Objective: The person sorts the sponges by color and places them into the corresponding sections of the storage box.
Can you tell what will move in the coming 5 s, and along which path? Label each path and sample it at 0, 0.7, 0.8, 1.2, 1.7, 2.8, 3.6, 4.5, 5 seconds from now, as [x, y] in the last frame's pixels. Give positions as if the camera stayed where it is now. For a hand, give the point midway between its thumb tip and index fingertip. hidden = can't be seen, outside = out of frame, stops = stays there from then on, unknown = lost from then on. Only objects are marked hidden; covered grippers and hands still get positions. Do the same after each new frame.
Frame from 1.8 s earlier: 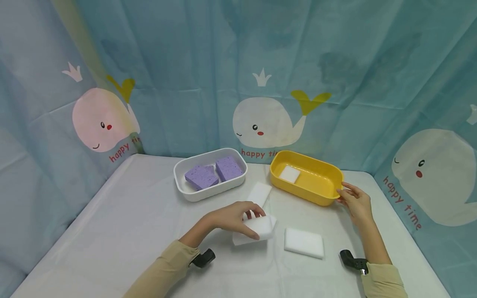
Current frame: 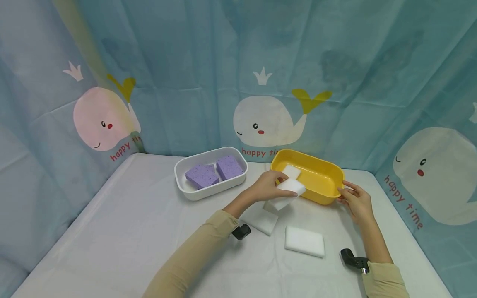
white rectangular sponge: [286, 193] [295, 184] [295, 184] [299, 181] [308, 176] [314, 176] [312, 181] stops
left hand: [288, 188] [296, 181] [296, 180] [299, 178] [308, 171] [315, 169] [303, 164] [293, 174] [288, 182]

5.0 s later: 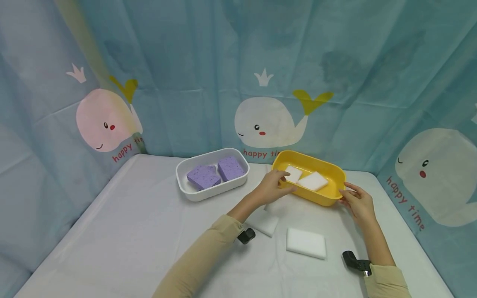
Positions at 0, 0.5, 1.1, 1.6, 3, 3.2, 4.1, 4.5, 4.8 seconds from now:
white rectangular sponge: [264, 223] [264, 223] [264, 223] [264, 223] [264, 224] [264, 225] [264, 218] [264, 212] [266, 208]
left hand: [289, 183] [279, 191] [267, 204] [257, 213] [253, 223] [253, 223] [254, 217] [254, 213] [257, 210]

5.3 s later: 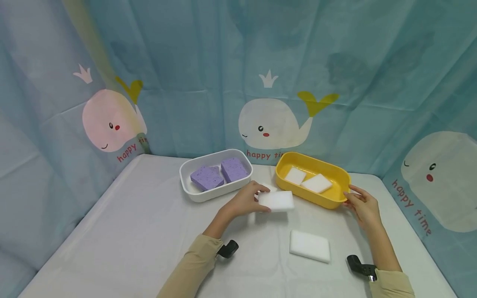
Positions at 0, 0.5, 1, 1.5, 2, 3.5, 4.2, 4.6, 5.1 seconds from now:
white rectangular sponge: [276, 200] [280, 195] [285, 188] [290, 178] [297, 172] stops
left hand: [265, 203] [270, 197] [275, 190] [282, 179] [287, 173] [290, 168] [288, 168] [290, 173] [291, 180]

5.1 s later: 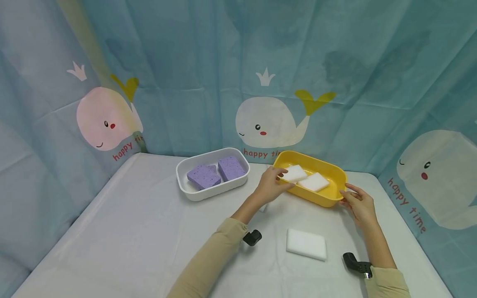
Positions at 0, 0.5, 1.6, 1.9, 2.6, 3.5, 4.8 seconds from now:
white rectangular sponge: [306, 244] [306, 244] [306, 244] [306, 244] [307, 245] [305, 232] [313, 201]
left hand: [288, 179] [288, 190] [291, 224] [294, 235] [296, 244] [293, 234] [303, 205]

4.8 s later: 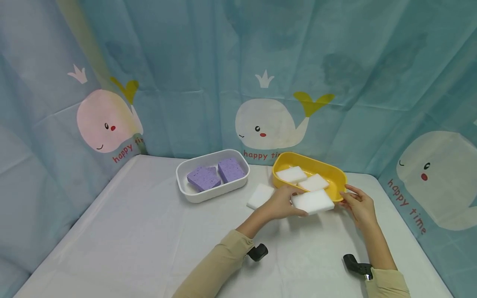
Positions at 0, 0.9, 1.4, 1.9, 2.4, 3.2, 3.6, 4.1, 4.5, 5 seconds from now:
white rectangular sponge: [313, 202] [319, 182] [320, 178] [319, 175] [318, 183] stops
left hand: [303, 206] [310, 186] [311, 180] [312, 177] [310, 179] [305, 178] [298, 178] [282, 182] [270, 187] [261, 191]

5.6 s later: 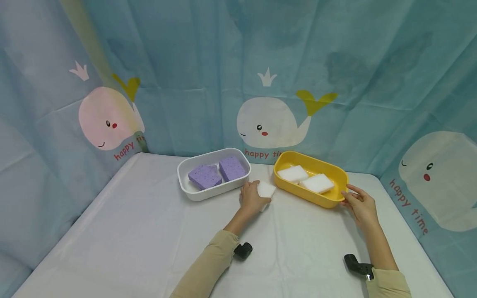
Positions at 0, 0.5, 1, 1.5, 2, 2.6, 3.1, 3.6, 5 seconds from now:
white rectangular sponge: [265, 193] [266, 192] [272, 189] [281, 185] [291, 181] [302, 174] [306, 172] [307, 170] [302, 174]
left hand: [261, 192] [261, 194] [266, 192] [275, 187] [284, 182] [294, 176] [299, 175] [300, 172] [289, 173]

